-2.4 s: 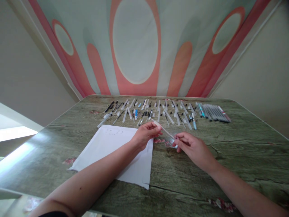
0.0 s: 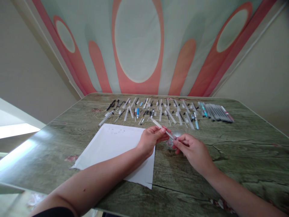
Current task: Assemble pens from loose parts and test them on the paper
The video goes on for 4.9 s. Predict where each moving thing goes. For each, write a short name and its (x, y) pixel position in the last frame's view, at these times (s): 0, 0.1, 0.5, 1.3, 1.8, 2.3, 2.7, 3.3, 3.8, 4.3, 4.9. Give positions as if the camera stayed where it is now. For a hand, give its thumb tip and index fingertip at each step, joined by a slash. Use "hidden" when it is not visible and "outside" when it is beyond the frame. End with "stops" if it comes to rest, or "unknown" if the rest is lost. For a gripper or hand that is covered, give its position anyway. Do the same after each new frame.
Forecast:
white retractable pen: (165, 131) (165, 131) (165, 130) (164, 128) (166, 131) (174, 142) (174, 152) (209, 141) (219, 138) (219, 136) (217, 140)
white sheet of paper: (120, 150) (120, 150) (120, 150) (120, 150) (120, 150) (120, 150) (120, 150) (120, 150) (120, 150) (123, 149) (167, 158)
left hand: (167, 130)/(167, 130) (167, 130)/(167, 130) (166, 128)/(164, 130) (165, 126)/(161, 126) (165, 128)/(163, 128) (174, 141)/(178, 141) (181, 152)/(180, 154) (169, 140)/(172, 142) (171, 137)/(174, 138) (137, 177)/(149, 159) (215, 203)/(205, 168)
right hand: (174, 141)/(176, 145) (174, 141)/(175, 146) (173, 141)/(175, 144) (177, 138)/(177, 141) (178, 139)/(180, 145) (188, 131)/(184, 131) (181, 134)/(176, 135) (212, 120)/(213, 125) (224, 120)/(230, 125) (225, 119)/(230, 123) (221, 122)/(225, 125)

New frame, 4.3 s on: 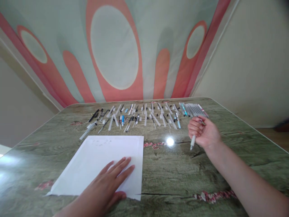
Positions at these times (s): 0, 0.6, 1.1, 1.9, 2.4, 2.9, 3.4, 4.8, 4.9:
white retractable pen: (195, 134) (194, 138) (192, 131) (185, 136) (184, 138) (175, 131) (178, 139) (166, 145) (166, 145)
white sheet of paper: (107, 163) (152, 164) (155, 162) (164, 162) (166, 162) (165, 161) (169, 161) stops
left hand: (122, 191)/(134, 169) (196, 200)/(187, 166) (147, 199)/(160, 175) (161, 197)/(170, 177) (162, 188)/(172, 177) (164, 186)/(172, 177) (165, 187)/(171, 172) (166, 191)/(171, 174) (166, 191)/(171, 174)
right hand: (197, 118)/(201, 122) (194, 122)/(198, 123) (188, 119)/(188, 124) (187, 119)/(191, 132) (180, 121)/(181, 130) (169, 134)/(169, 134) (162, 139)/(161, 140) (153, 146)/(155, 149) (154, 146)/(155, 149)

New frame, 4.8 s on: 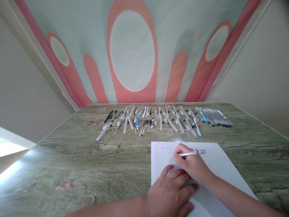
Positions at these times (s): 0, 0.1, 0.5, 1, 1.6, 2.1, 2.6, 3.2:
white retractable pen: (190, 154) (191, 154) (190, 153) (191, 153) (191, 153) (202, 148) (188, 172) (184, 168)
left hand: (197, 211)/(199, 189) (197, 211)/(199, 189) (197, 211)/(199, 189) (197, 212)/(200, 190) (198, 212)/(201, 190) (195, 212)/(200, 190) outside/(197, 181) (191, 199)/(194, 187)
right hand: (175, 154)/(177, 158) (175, 154)/(177, 158) (177, 154)/(178, 157) (177, 154)/(178, 158) (177, 155)/(179, 158) (187, 145)/(184, 142) (180, 164)/(178, 161) (181, 161)/(173, 151)

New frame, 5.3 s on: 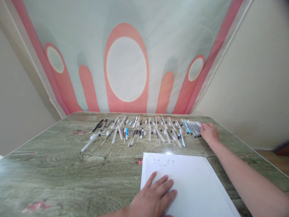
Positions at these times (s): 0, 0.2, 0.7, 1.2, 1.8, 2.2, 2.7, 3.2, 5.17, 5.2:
white sheet of paper: (183, 186) (183, 186) (178, 188) (130, 174) (120, 174) stops
light blue pen barrel: (182, 139) (182, 139) (182, 139) (182, 139) (182, 139) (184, 140) (187, 141) (188, 142) (163, 180) (163, 180)
left hand: outside/(177, 193) outside/(177, 194) outside/(174, 198) (105, 200)/(119, 177) (136, 190)/(145, 181) (133, 195)/(144, 181) (130, 196)/(142, 181) (129, 197)/(141, 182) unknown
right hand: (200, 126)/(199, 126) (189, 130)/(189, 130) (186, 136)/(184, 137) (186, 137)/(184, 137) (179, 132)/(180, 129) unknown

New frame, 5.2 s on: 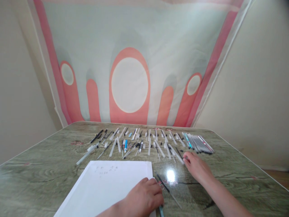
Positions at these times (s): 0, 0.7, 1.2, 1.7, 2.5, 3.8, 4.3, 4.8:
light blue pen barrel: (160, 204) (160, 204) (160, 204) (160, 204) (159, 206) (133, 165) (139, 170) (148, 188)
thin black ink refill: (168, 190) (168, 190) (168, 190) (168, 190) (167, 189) (171, 164) (167, 165) (182, 159)
clear pen cap with black clip: hidden (173, 168) (168, 181) stops
small dark pen tip: hidden hidden hidden (189, 155) (171, 174) stops
left hand: (161, 206)/(161, 205) (163, 205)/(161, 205) (163, 205)/(161, 206) (163, 205)/(162, 206) (158, 192)/(158, 191) (140, 154)/(145, 157) (147, 162)/(154, 167) (159, 179)/(164, 189)
right hand: (186, 159)/(185, 159) (178, 170)/(176, 167) (190, 155)/(188, 153) (189, 155)/(188, 157) (174, 195)/(177, 197) (180, 168)/(177, 167) (178, 172)/(172, 166) (181, 166)/(179, 166)

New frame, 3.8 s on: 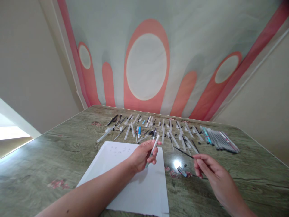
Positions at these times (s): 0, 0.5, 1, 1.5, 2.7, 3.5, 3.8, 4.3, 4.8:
light blue pen barrel: (153, 151) (161, 158) (174, 179) (180, 185) (178, 186) (176, 186) (175, 188) stops
thin black ink refill: (189, 156) (185, 156) (208, 153) (202, 157) (190, 167) (178, 175) (177, 177) (176, 180) (175, 182)
left hand: (156, 141)/(160, 144) (163, 150)/(170, 156) (177, 168)/(181, 178) (181, 176)/(187, 187) (181, 176)/(185, 187) (179, 174)/(183, 183) (179, 175)/(183, 183) (180, 176)/(184, 184) (181, 176)/(185, 186)
right hand: (199, 161)/(194, 159) (196, 165)/(189, 158) (203, 160)/(199, 160) (197, 164)/(194, 163) (195, 166)/(191, 162) (189, 166)/(186, 165) (189, 166)/(183, 161) (191, 165)/(187, 162) (190, 170)/(186, 167)

